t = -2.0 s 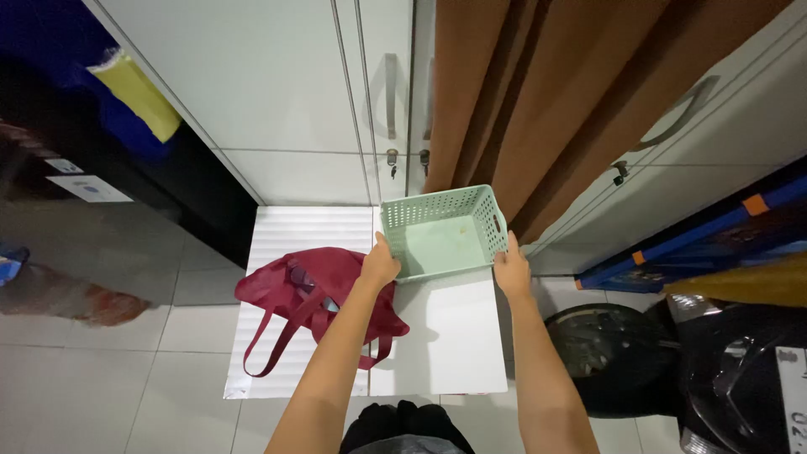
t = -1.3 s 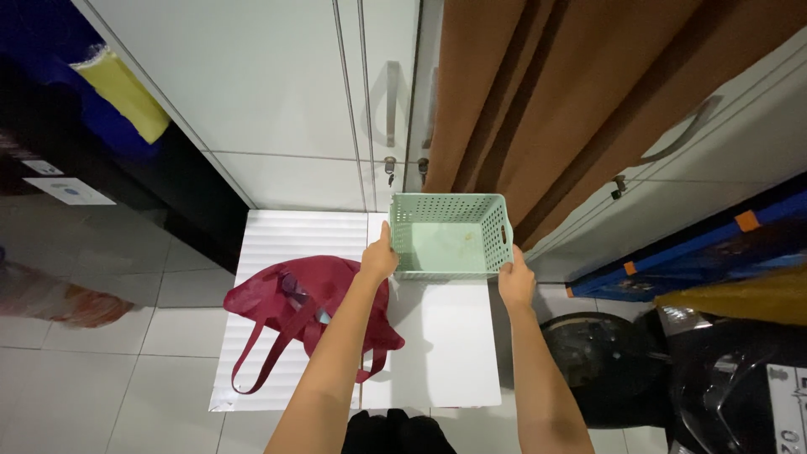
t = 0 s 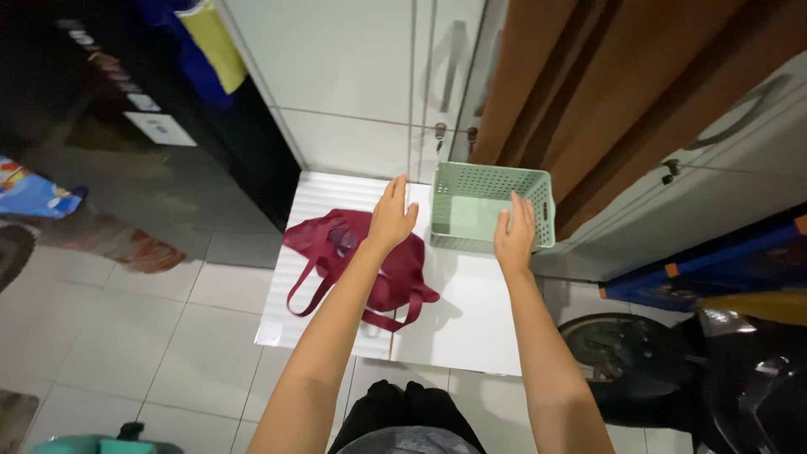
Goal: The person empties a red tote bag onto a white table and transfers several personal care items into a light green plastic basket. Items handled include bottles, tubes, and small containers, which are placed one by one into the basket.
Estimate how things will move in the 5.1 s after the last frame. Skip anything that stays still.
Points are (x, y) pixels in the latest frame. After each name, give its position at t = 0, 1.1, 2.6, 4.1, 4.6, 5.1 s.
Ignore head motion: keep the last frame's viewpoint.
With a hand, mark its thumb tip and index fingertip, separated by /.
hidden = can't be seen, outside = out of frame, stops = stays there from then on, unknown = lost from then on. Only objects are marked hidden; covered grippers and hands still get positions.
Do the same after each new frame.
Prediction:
red tote bag: (356, 259) (349, 264) (350, 278) (345, 261) (366, 251) (376, 253)
left hand: (415, 205)/(403, 175) (256, 254)/(254, 237) (315, 276)/(310, 264) (287, 273)/(281, 278) (302, 252)/(291, 262) (317, 242)/(305, 253)
right hand: (504, 211)/(511, 194) (408, 275)/(401, 257) (383, 307)/(395, 283) (380, 284)/(377, 283) (392, 279)/(391, 281) (395, 282)/(392, 293)

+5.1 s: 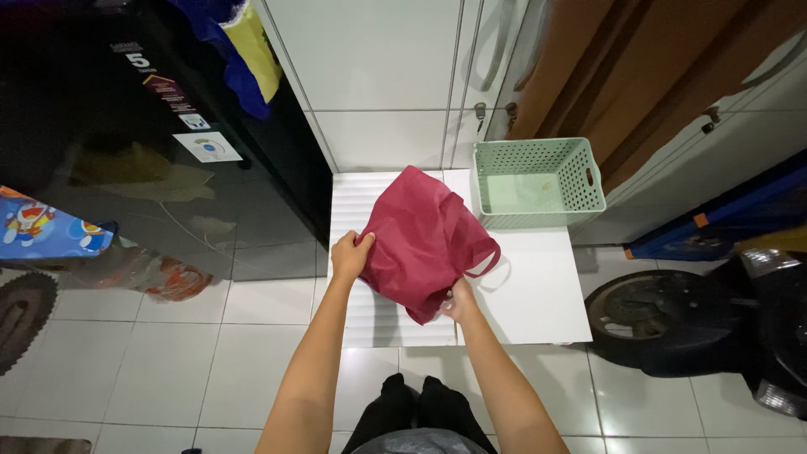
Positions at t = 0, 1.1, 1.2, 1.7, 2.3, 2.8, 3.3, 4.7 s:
red tote bag: (422, 242) (415, 245) (416, 242) (415, 240) (416, 233) (417, 230) (409, 228) (392, 243)
left hand: (374, 235)/(362, 248) (357, 267)/(360, 262) (359, 265)/(361, 261) (348, 242)/(352, 237) (358, 217)/(362, 211) (371, 189)/(375, 186) (362, 184)/(368, 183) (350, 254)/(341, 229)
right hand: (449, 267)/(444, 279) (419, 270)/(433, 287) (425, 265)/(434, 277) (427, 258)/(422, 274) (430, 256)/(416, 267) (422, 261)/(399, 264) (405, 264)/(388, 270) (377, 228)/(379, 235)

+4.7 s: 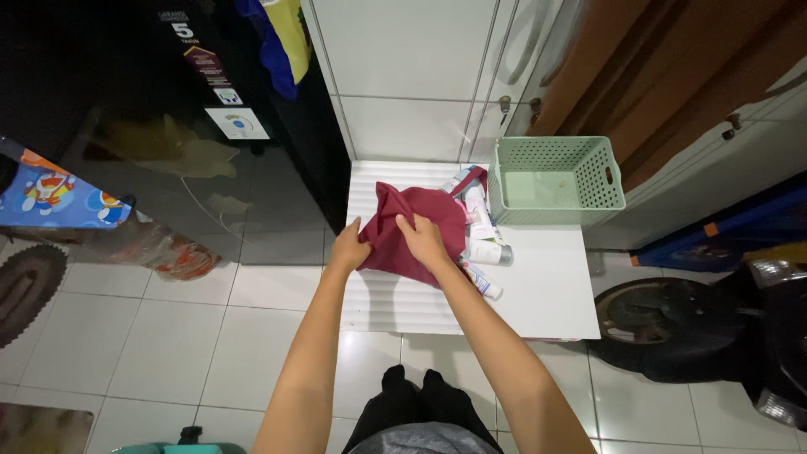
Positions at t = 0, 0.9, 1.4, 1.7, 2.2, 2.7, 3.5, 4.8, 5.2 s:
red tote bag: (410, 233) (412, 230) (414, 223) (411, 218) (398, 208) (395, 204) (426, 193) (407, 175) (412, 162)
left hand: (368, 243)/(360, 218) (365, 214)/(372, 210) (361, 197)/(369, 190) (354, 190)/(362, 183) (347, 180)/(356, 168) (336, 179)/(342, 164) (400, 167)/(415, 157) (342, 147)/(356, 135) (338, 152)/(353, 137)
right hand: (398, 217)/(398, 224) (432, 220)/(434, 199) (457, 272)/(466, 244) (456, 287)/(459, 256) (459, 289)/(457, 258) (441, 276)/(451, 255) (470, 181)/(482, 168) (467, 169)/(461, 171) (482, 147)/(472, 146)

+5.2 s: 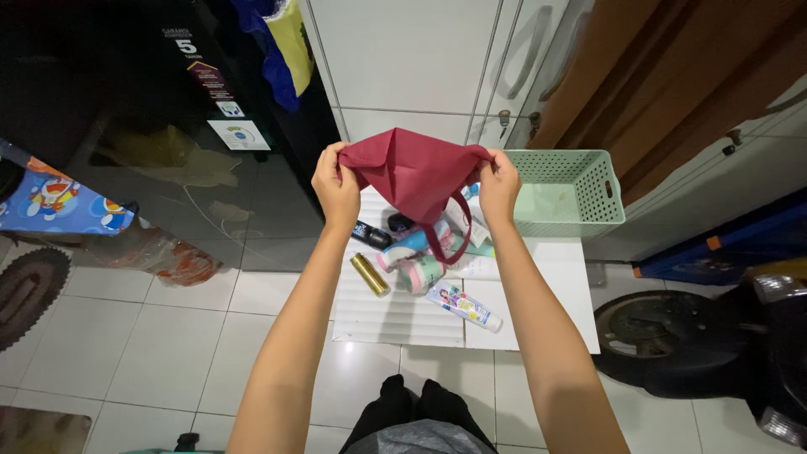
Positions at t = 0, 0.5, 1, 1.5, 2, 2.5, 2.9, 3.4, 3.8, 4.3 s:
red tote bag: (411, 173) (411, 155) (410, 180) (397, 203) (382, 208) (391, 190) (398, 190) (404, 219) (405, 222) (394, 214)
left hand: (339, 163)/(353, 148) (330, 140)/(344, 129) (331, 129)/(344, 119) (350, 139)/(361, 134) (322, 145)/(326, 145) (303, 193)/(332, 197) (333, 209)/(332, 202) (329, 217)/(324, 199) (366, 232)/(338, 179) (365, 188)/(368, 176)
right hand: (480, 159)/(471, 158) (486, 137)/(476, 140) (485, 178)/(476, 174) (420, 207)/(448, 150) (440, 180)/(433, 166) (456, 163)/(449, 147) (478, 161)/(476, 145) (472, 200)/(476, 171) (462, 183)/(461, 176) (441, 213)/(432, 198)

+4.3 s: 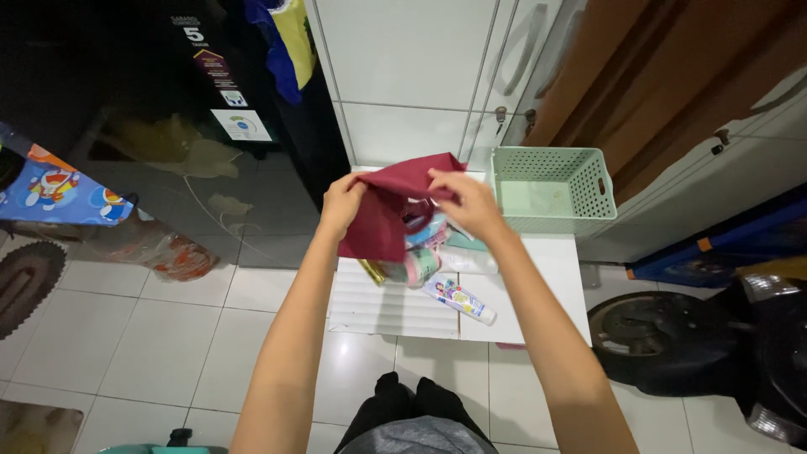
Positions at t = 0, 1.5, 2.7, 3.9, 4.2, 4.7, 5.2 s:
red tote bag: (393, 204) (378, 195) (359, 169) (368, 167) (364, 169) (363, 177) (363, 177)
left hand: (365, 179)/(369, 168) (348, 186)/(346, 198) (341, 169)/(337, 167) (351, 156)/(326, 146) (347, 160)/(321, 146) (349, 163)/(321, 150) (356, 189)/(334, 178)
right hand: (440, 203)/(432, 188) (409, 193)/(418, 184) (372, 189)/(368, 173) (370, 187)/(374, 171) (375, 182)/(380, 166) (384, 193)/(392, 173) (406, 223)/(406, 198)

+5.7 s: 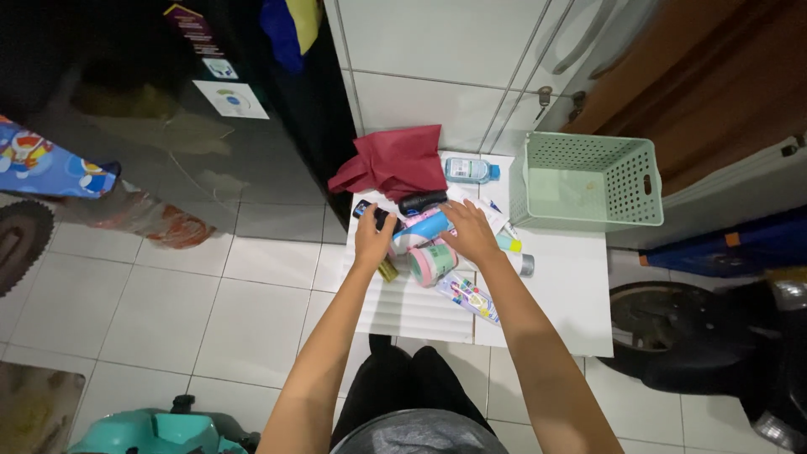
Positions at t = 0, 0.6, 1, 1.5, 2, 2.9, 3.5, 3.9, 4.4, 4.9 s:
blue and white bottle with pink cap: (424, 230) (424, 230) (415, 236) (415, 235) (419, 232) (427, 213) (456, 191) (494, 174) (569, 159) (639, 155)
left hand: (394, 214)/(377, 205) (388, 242)/(381, 237) (389, 248)/(381, 241) (393, 249)/(387, 243) (390, 243)/(386, 234) (408, 220)/(398, 204) (447, 185)/(437, 157) (497, 169)/(487, 140) (591, 160)/(582, 128) (675, 151)/(670, 119)
right hand: (442, 236)/(440, 207) (441, 242)/(432, 215) (439, 241)/(428, 215) (439, 237)/(432, 213) (446, 237)/(442, 211) (451, 227)/(455, 201) (464, 216)/(479, 188) (496, 204)/(511, 173) (568, 183)/(591, 153) (638, 170)/(664, 140)

